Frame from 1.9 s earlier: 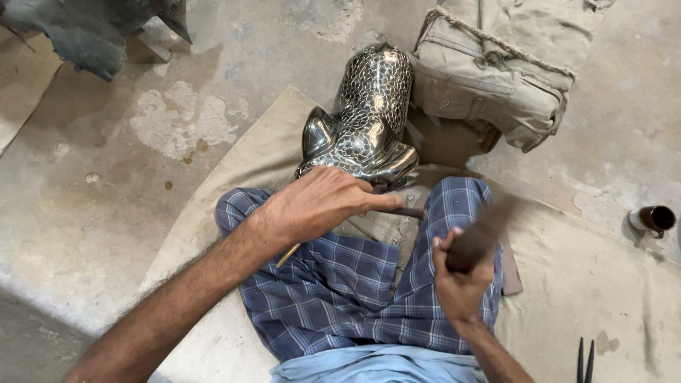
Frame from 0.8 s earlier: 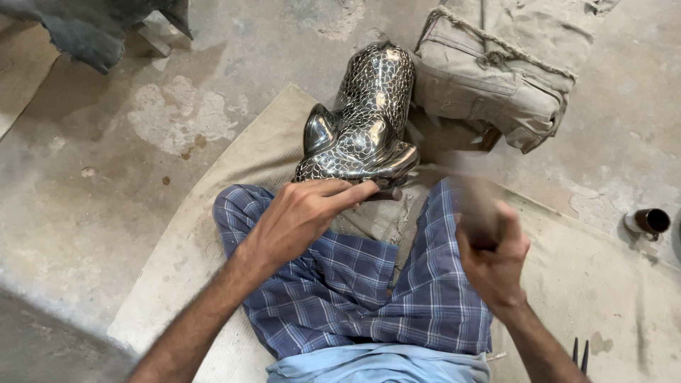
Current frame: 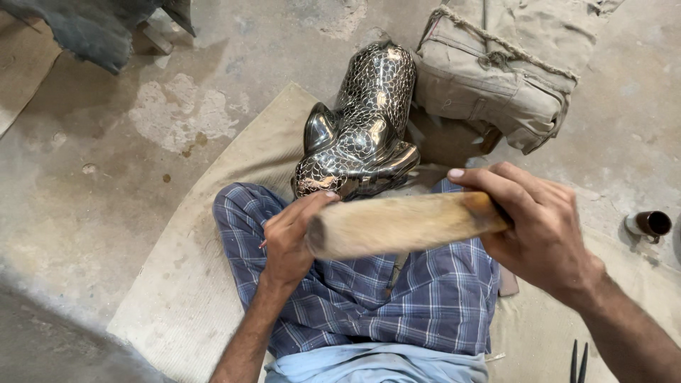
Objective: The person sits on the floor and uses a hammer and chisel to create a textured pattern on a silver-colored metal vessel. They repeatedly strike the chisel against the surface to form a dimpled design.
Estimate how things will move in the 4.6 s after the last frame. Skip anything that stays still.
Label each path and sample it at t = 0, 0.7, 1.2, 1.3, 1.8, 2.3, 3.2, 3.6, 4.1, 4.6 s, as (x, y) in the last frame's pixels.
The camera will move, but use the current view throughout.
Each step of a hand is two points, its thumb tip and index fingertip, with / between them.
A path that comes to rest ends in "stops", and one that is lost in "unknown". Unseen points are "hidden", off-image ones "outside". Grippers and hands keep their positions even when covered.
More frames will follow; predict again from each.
wooden mallet stick: (415, 223) (395, 235) (405, 227) (436, 207) (435, 181) (478, 228) (477, 252) (462, 243) (480, 248) (466, 259)
dark metal chisel: (342, 206) (316, 215) (322, 207) (308, 224) (382, 190) (396, 209) (400, 225) (397, 226) (399, 219) (401, 229)
left hand: (344, 226)/(329, 194) (331, 233)/(313, 207) (329, 226)/(317, 202) (324, 210)/(314, 199) (347, 205)/(376, 183) (348, 202)/(399, 194) (373, 205)/(397, 209) (374, 208)/(398, 212) (371, 202)/(403, 204) (374, 204)/(404, 212)
right hand: (467, 207)/(461, 171) (437, 208)/(421, 186) (465, 215)/(435, 186) (484, 195)/(451, 174) (459, 227)/(466, 195) (449, 242)/(469, 230) (412, 254)/(432, 245) (403, 264)/(424, 250) (416, 268)/(436, 252) (407, 266)/(419, 265)

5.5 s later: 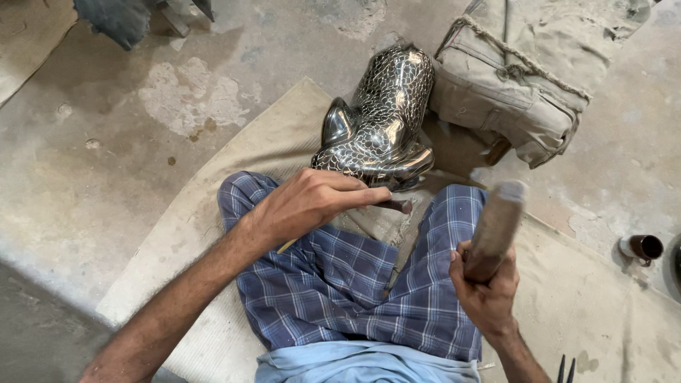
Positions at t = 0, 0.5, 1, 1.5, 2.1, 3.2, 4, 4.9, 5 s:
wooden mallet stick: (494, 234) (443, 240) (471, 213) (407, 221) (467, 229) (479, 224) (436, 126) (409, 189) (461, 167)
dark metal chisel: (387, 203) (369, 206) (317, 193) (319, 204) (322, 217) (324, 216) (303, 179) (309, 210) (310, 213)
left hand: (354, 202)/(389, 190) (355, 215)/(389, 206) (329, 201)/(323, 180) (318, 208)/(321, 195) (340, 223)/(323, 211) (335, 216)/(315, 218) (331, 183)/(308, 174) (327, 195)/(315, 190) (328, 192)/(314, 189)
right hand: (455, 255)/(478, 243) (459, 260)/(476, 236) (468, 258)/(495, 213) (465, 218)/(448, 211) (450, 227)/(390, 241) (446, 238)/(381, 239) (480, 182)/(481, 109) (425, 179)/(356, 171) (437, 169)/(373, 149)

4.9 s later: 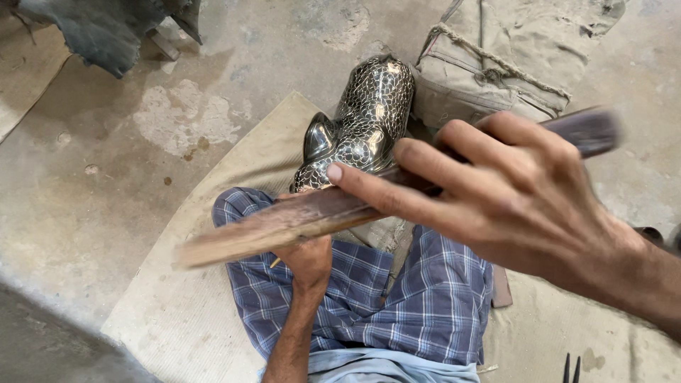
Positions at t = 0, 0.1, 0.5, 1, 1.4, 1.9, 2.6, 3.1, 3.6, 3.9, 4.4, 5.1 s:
wooden mallet stick: (388, 194) (436, 170) (371, 143) (425, 112) (483, 157) (476, 219) (467, 161) (365, 177) (368, 177) (342, 154) (404, 102) (436, 162)
dark metal chisel: (304, 220) (305, 222) (319, 183) (353, 164) (383, 172) (396, 192) (315, 180) (308, 218) (307, 220) (314, 198) (350, 172) (362, 173)
left hand: (320, 205)/(308, 201) (322, 202)/(307, 200) (334, 191)/(315, 170) (352, 189)/(352, 152) (361, 195)/(385, 163) (363, 201)/(394, 183) (334, 190)/(316, 172) (322, 200)/(300, 187) (322, 198)/(312, 194) (332, 191)/(316, 176) (350, 191)/(347, 159) (359, 193)/(363, 158)
right hand: (404, 183)/(337, 179) (416, 174)/(353, 158) (439, 161)/(398, 105) (473, 172)/(475, 108) (468, 202)/(496, 153) (437, 249)/(455, 224) (438, 232)/(457, 195) (437, 176)/(418, 153) (407, 166)/(360, 150) (414, 170)/(382, 121) (454, 179)/(456, 110) (468, 188)/(455, 145)

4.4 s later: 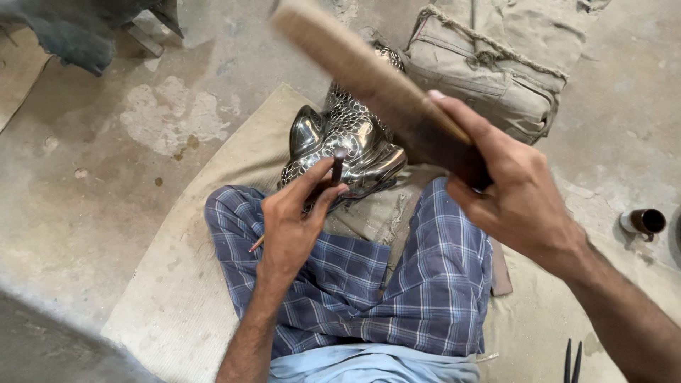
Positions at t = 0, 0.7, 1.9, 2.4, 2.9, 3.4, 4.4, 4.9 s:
wooden mallet stick: (388, 94) (427, 156) (461, 195) (402, 173) (383, 164) (312, 199) (405, 190) (417, 158)
dark metal chisel: (336, 171) (349, 171) (384, 185) (305, 180) (308, 197) (304, 209) (298, 231) (348, 180)
left hand: (338, 190)/(332, 158) (348, 192)/(349, 155) (353, 200)/(382, 175) (321, 196)/(298, 164) (321, 200)/(308, 191) (306, 215)/(303, 213) (312, 213)/(303, 203) (342, 200)/(344, 167)
right hand: (447, 174)/(445, 101) (464, 180)/(446, 137) (450, 227)/(466, 186) (449, 207)/(436, 164) (433, 167)/(406, 134) (393, 185)/(349, 146) (441, 177)/(389, 169) (462, 180)/(468, 137)

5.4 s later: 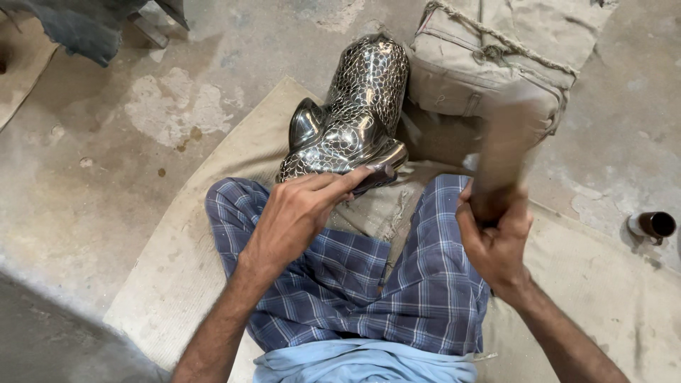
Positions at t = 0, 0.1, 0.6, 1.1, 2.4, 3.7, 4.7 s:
wooden mallet stick: (502, 160) (483, 148) (523, 190) (475, 227) (438, 214) (426, 183) (471, 242)
dark metal chisel: (368, 179) (364, 176) (380, 188) (381, 194) hidden (384, 172) (385, 198)
left hand: (344, 198)/(367, 168) (342, 198)/(367, 169) (336, 195)/(376, 175) (334, 200)/(378, 179) (317, 211)/(318, 203) (361, 187)/(386, 159) (345, 185)/(388, 184)
right hand: (468, 202)/(477, 182) (463, 206)/(476, 173) (460, 208)/(477, 191) (453, 226)/(460, 214) (465, 209)/(428, 192) (425, 233)/(446, 209) (417, 239)/(432, 232)

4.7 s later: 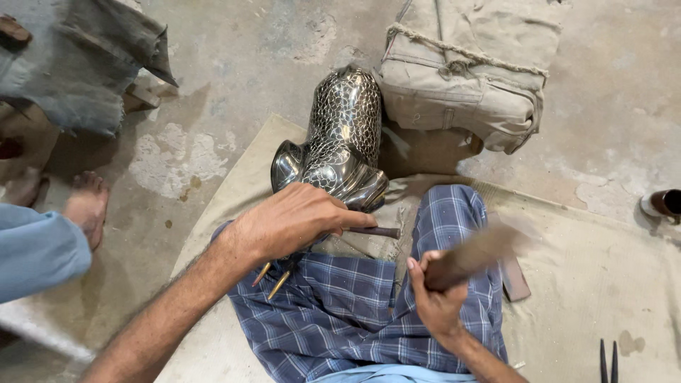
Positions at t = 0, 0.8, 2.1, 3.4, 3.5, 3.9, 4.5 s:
wooden mallet stick: (470, 257) (440, 236) (442, 182) (434, 179) (479, 164) (445, 204) (426, 220)
dark metal chisel: (372, 230) (377, 227) (323, 197) (344, 198) (352, 195) (365, 204) (378, 210)
left hand: (332, 223)/(374, 215) (345, 230)/(382, 213) (325, 217)/(319, 183) (335, 220)/(345, 186) (335, 219)/(346, 185) (341, 227)/(364, 196) (339, 225)/(377, 202)
right hand: (416, 261)/(430, 252) (428, 261)/(442, 249) (443, 241)/(461, 196) (462, 222)/(467, 175) (455, 221)/(469, 187) (458, 240)/(471, 212) (435, 264)/(443, 229)

